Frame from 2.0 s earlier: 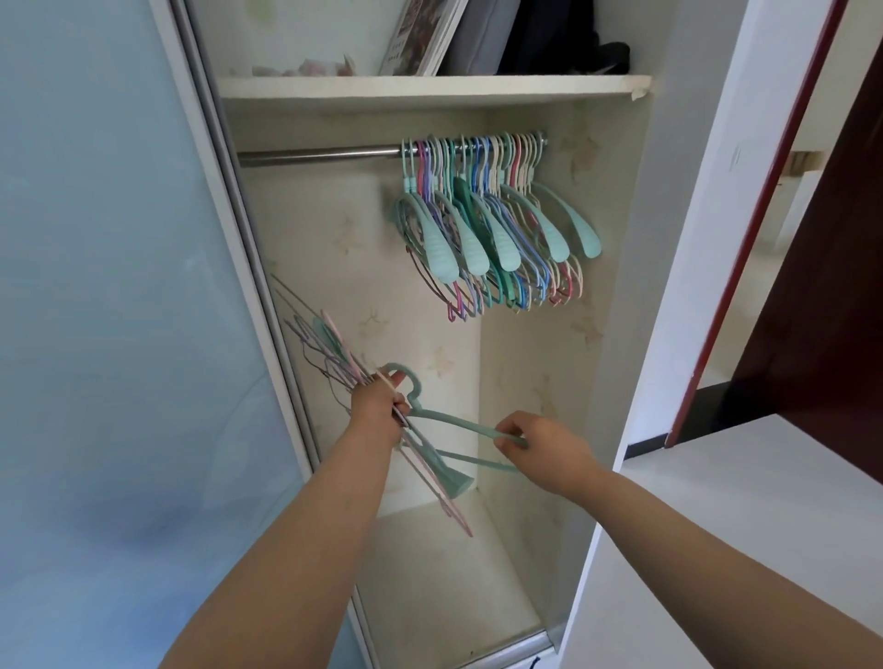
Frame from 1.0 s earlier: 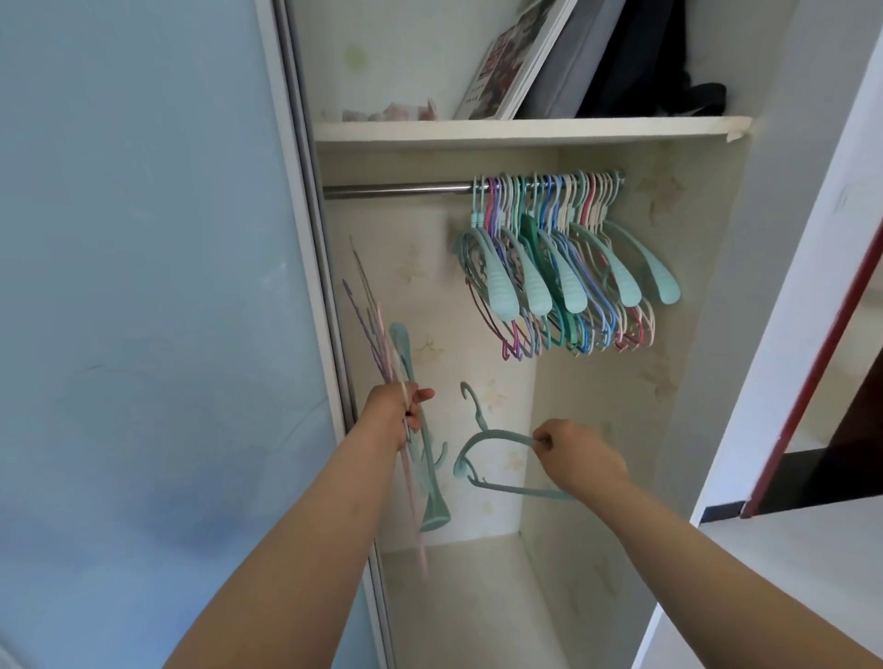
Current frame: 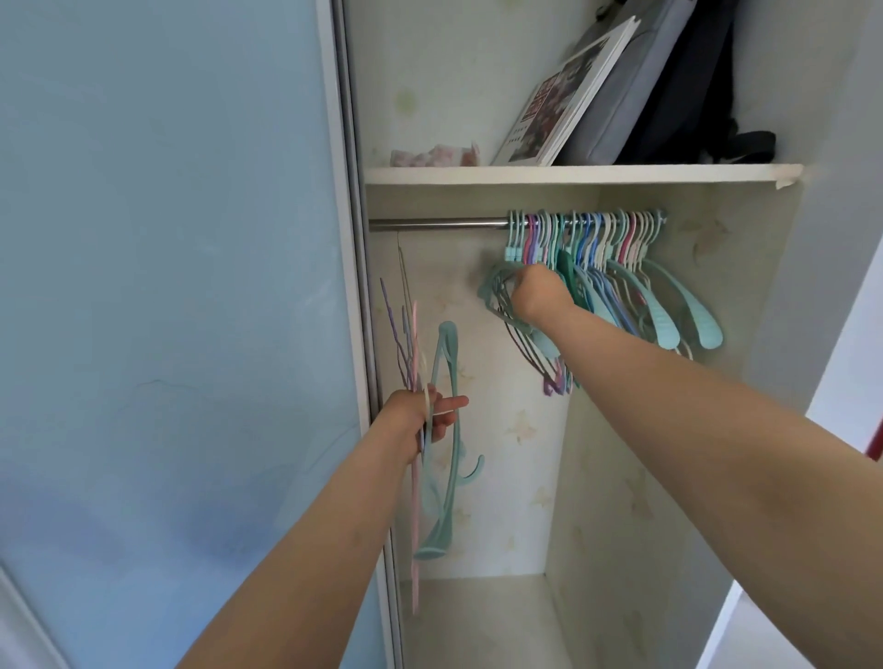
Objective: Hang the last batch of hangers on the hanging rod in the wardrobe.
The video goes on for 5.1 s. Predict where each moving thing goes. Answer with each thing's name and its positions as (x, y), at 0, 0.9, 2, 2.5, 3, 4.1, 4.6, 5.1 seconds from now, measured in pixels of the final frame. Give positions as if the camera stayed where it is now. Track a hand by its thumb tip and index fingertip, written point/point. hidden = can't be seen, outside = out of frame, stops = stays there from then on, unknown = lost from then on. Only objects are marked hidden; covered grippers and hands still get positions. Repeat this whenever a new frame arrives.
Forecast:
mint green plastic hanger: (510, 286) (520, 302) stops
mint green plastic hanger: (446, 436) (540, 493) (542, 451) (476, 309) (462, 251) (511, 300) stops
cream wire hanger: (411, 331) (408, 409) (412, 366) (424, 355) (433, 348) (422, 379) (442, 382) (499, 400)
light blue wire hanger: (408, 370) (402, 435) (424, 407) (421, 396) (425, 389) (448, 407) (475, 439) (478, 435)
pink wire hanger: (415, 455) (443, 522) (436, 499) (417, 486) (416, 484) (453, 508) (468, 544) (474, 501)
purple wire hanger: (400, 352) (395, 430) (413, 396) (416, 378) (421, 372) (439, 399) (461, 437) (463, 426)
left hand: (433, 396)/(433, 398) (440, 457)/(438, 453) (444, 433)/(446, 434) (426, 435)/(436, 434) (432, 433)/(441, 434) (459, 432)/(463, 426) (491, 489)/(495, 486) (478, 490)/(489, 503)
right hand: (525, 291)/(521, 292) (578, 511)/(579, 528) (570, 452)/(565, 435) (497, 313)/(496, 291) (444, 253)/(446, 263) (439, 493)/(470, 494) (458, 502)/(472, 479) (483, 498)/(474, 490)

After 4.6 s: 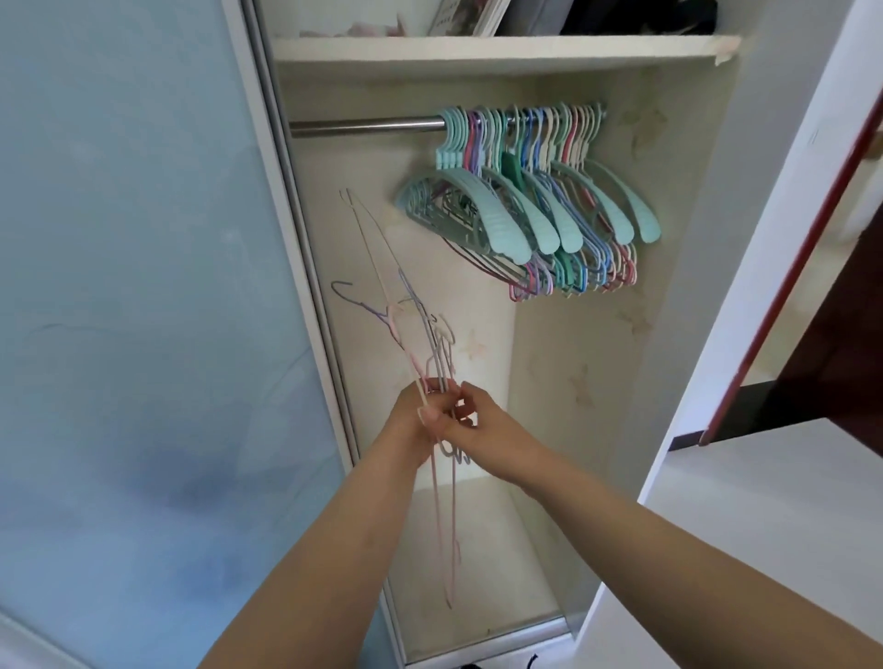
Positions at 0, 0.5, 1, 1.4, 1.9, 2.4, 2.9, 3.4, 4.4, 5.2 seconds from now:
cream wire hanger: (396, 297) (456, 306) (463, 306) (475, 341) (474, 366) (515, 414) (456, 252) (434, 202) (426, 240) (426, 240)
light blue wire hanger: (435, 352) (437, 347) (433, 361) (490, 395) (437, 471) (411, 441) (382, 340) (352, 312) (411, 321) (432, 355)
pink wire hanger: (437, 448) (440, 410) (415, 411) (463, 432) (422, 472) (416, 455) (391, 424) (372, 408) (436, 443) (411, 462)
purple wire hanger: (421, 352) (422, 341) (438, 347) (467, 389) (428, 479) (397, 428) (367, 334) (343, 318) (398, 329) (399, 374)
left hand: (454, 396)/(458, 393) (443, 399)/(454, 409) (438, 403)/(437, 418) (468, 409)/(471, 437) (424, 473)/(418, 497) (424, 421)/(437, 448) (396, 360)/(405, 369) (372, 335)/(380, 339) (449, 360)/(453, 350) (407, 411)/(421, 416)
right hand: (426, 409)/(437, 388) (449, 403)/(438, 398) (505, 394)/(518, 399) (526, 447)/(515, 415) (534, 416)/(548, 420) (590, 475)/(592, 473) (489, 335)/(493, 329) (468, 260)/(466, 249) (438, 392)/(429, 428) (501, 408)/(488, 401)

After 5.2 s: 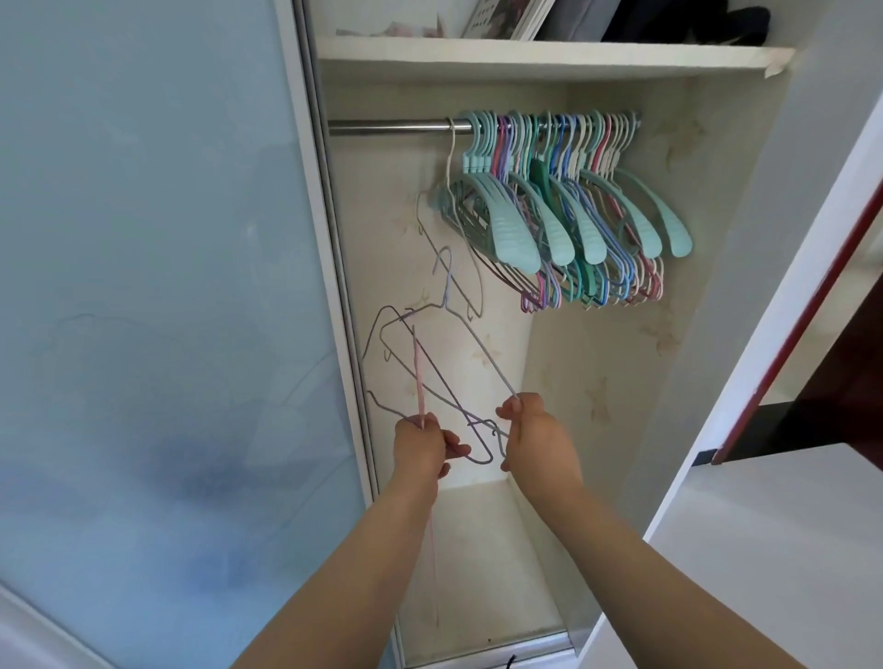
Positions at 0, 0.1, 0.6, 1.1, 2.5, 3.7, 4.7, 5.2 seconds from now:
light blue wire hanger: (453, 361) (448, 366) (460, 372) (473, 407) (480, 426) (452, 245) (453, 222) (453, 222)
pink wire hanger: (426, 469) (428, 459) (432, 423) (433, 421) (403, 455) (408, 395) (454, 385) (453, 286)
purple wire hanger: (418, 379) (416, 383) (415, 368) (416, 386) (374, 405) (383, 311) (378, 336) (373, 343)
left hand: (424, 417)/(438, 422) (414, 419)/(432, 421) (405, 406)/(423, 409) (405, 403)/(421, 390) (394, 411)/(389, 407) (404, 342)/(397, 311) (412, 351)/(425, 344) (391, 362)/(395, 347)
right hand: (522, 420)/(508, 411) (517, 426)/(504, 413) (496, 436)/(481, 449) (547, 487)/(541, 489) (542, 472)/(530, 460) (506, 263)/(530, 250) (507, 386)/(520, 420) (508, 283)/(492, 263)

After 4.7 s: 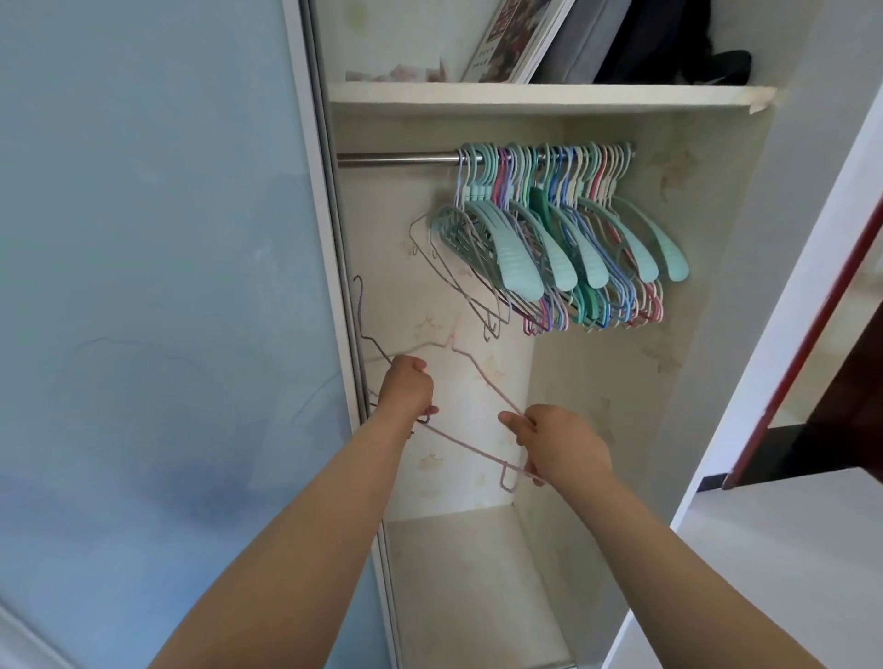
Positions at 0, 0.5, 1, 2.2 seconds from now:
pink wire hanger: (458, 407) (456, 310) (422, 264) (492, 271)
purple wire hanger: (384, 359) (378, 365) (370, 307) (458, 244)
left hand: (416, 373)/(429, 366) (396, 384)/(400, 369) (398, 344)/(397, 312) (470, 253)/(477, 243)
right hand: (510, 408)/(523, 442) (509, 308)/(495, 288) (470, 274)/(457, 258) (536, 297)/(522, 291)

